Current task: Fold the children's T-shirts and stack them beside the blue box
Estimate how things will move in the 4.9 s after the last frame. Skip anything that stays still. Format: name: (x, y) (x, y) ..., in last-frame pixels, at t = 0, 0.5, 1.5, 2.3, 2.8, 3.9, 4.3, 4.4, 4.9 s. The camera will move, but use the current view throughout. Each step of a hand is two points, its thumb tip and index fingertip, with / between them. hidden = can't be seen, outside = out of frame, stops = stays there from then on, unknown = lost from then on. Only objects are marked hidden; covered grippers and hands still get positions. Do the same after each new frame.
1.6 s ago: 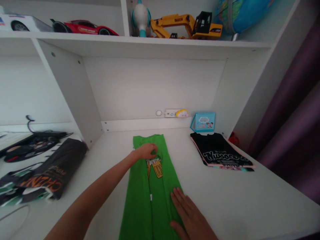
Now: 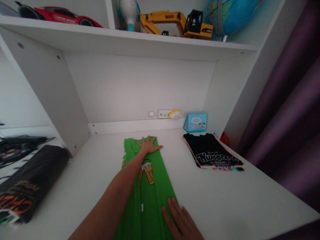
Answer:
green T-shirt with beer mug print: (146, 183) (146, 183) (144, 228) (148, 186) (150, 142) (162, 179) (161, 182) (161, 181) (154, 178)
left hand: (160, 146)/(155, 137) (150, 152)/(146, 143) outside/(108, 234) (128, 164)/(126, 160) (124, 138)/(124, 129) (130, 178)/(140, 169) (148, 169)/(141, 156) (146, 166)/(141, 155) (154, 193)/(150, 166)
right hand: (170, 229)/(163, 211) outside/(160, 213) (191, 223)/(177, 212) (164, 162)/(167, 160) (173, 136)/(176, 134) (157, 239)/(147, 218) (164, 159)/(163, 151) (164, 158)/(163, 151) (161, 189)/(160, 167)

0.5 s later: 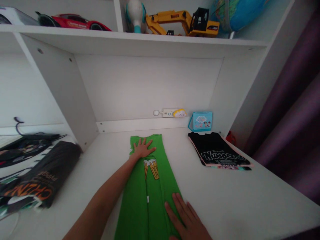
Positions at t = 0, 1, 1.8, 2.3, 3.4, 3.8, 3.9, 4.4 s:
green T-shirt with beer mug print: (150, 177) (151, 216) (153, 182) (155, 138) (167, 174) (166, 178) (165, 177) (159, 173)
left hand: (155, 149)/(151, 140) (108, 228)/(119, 219) (134, 160)/(132, 156) (130, 135)/(130, 126) (136, 173)/(145, 165) (153, 165)/(147, 153) (152, 162)/(146, 152) (160, 187)/(155, 162)
right hand: (170, 237)/(166, 206) (195, 214)/(181, 204) (169, 159)/(172, 157) (178, 133)/(180, 131) (163, 228)/(153, 209) (169, 156)/(168, 149) (168, 155)/(167, 148) (166, 183)/(165, 163)

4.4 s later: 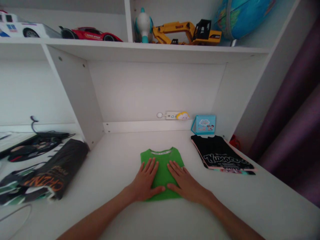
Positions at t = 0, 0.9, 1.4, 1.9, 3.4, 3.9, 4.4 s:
green T-shirt with beer mug print: (162, 173) (167, 175) (178, 169) (225, 143) (222, 158) stops
dark gray T-shirt with CHINA print: (57, 169) (57, 169) (57, 169) (57, 169) (57, 169) (74, 140) (95, 105)
left hand: (163, 186)/(159, 162) (150, 174)/(149, 170) (161, 164)/(160, 153) (207, 144)/(202, 135) (76, 173)/(77, 168) unknown
right hand: (169, 183)/(168, 163) (184, 174)/(185, 170) (191, 163)/(188, 155) (238, 142)/(234, 136) unknown

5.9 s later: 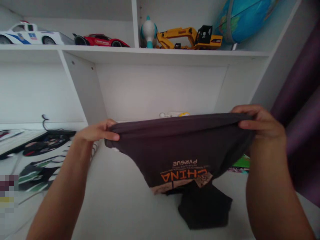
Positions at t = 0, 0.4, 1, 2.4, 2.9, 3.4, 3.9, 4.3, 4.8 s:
dark gray T-shirt with CHINA print: (184, 160) (160, 168) (158, 165) (171, 159) (160, 169) (158, 175) stops
left hand: (126, 145)/(127, 145) (136, 130)/(131, 123) (127, 188)/(135, 179) (96, 131)/(98, 124) (144, 145)/(140, 135) (147, 165)/(147, 154) unknown
right hand: (231, 128)/(224, 126) (181, 126)/(179, 122) (195, 199)/(187, 200) (232, 128)/(241, 108) (176, 143)/(175, 135) (173, 170)/(173, 158) (175, 153)/(179, 145) unknown

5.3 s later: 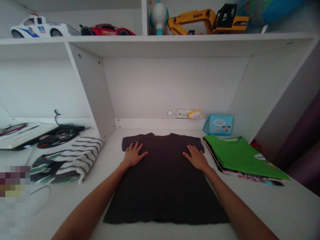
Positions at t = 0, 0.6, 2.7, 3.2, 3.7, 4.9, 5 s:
dark gray T-shirt with CHINA print: (165, 175) (165, 175) (165, 175) (173, 178) (175, 178) (162, 176) (162, 175)
right hand: (184, 153)/(188, 146) (184, 153)/(189, 145) (141, 217)/(137, 204) (195, 149)/(196, 148) (196, 138)/(195, 139) (189, 202)/(180, 199) (180, 216)/(170, 208)

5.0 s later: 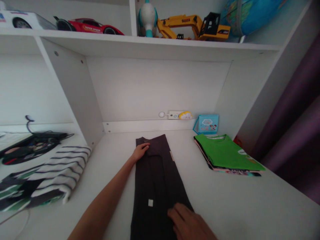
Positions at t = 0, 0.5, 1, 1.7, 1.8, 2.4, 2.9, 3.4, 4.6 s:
dark gray T-shirt with CHINA print: (158, 181) (157, 181) (157, 179) (157, 179) (157, 179) (158, 185) (165, 194) (159, 175) (160, 172)
left hand: (148, 146)/(151, 144) (151, 146)/(151, 141) (170, 146)/(167, 139) (154, 147)/(151, 140) (155, 147)/(151, 140) outside/(149, 226) (136, 187)/(140, 184) (143, 153)/(142, 155) (137, 177)/(142, 173)
right hand: (180, 224)/(169, 217) (170, 204)/(168, 180) (170, 207)/(168, 182) (170, 207)/(168, 182) (170, 206)/(168, 182) outside/(179, 221) (191, 183)/(188, 181) (173, 153)/(172, 154) (186, 185)/(180, 181)

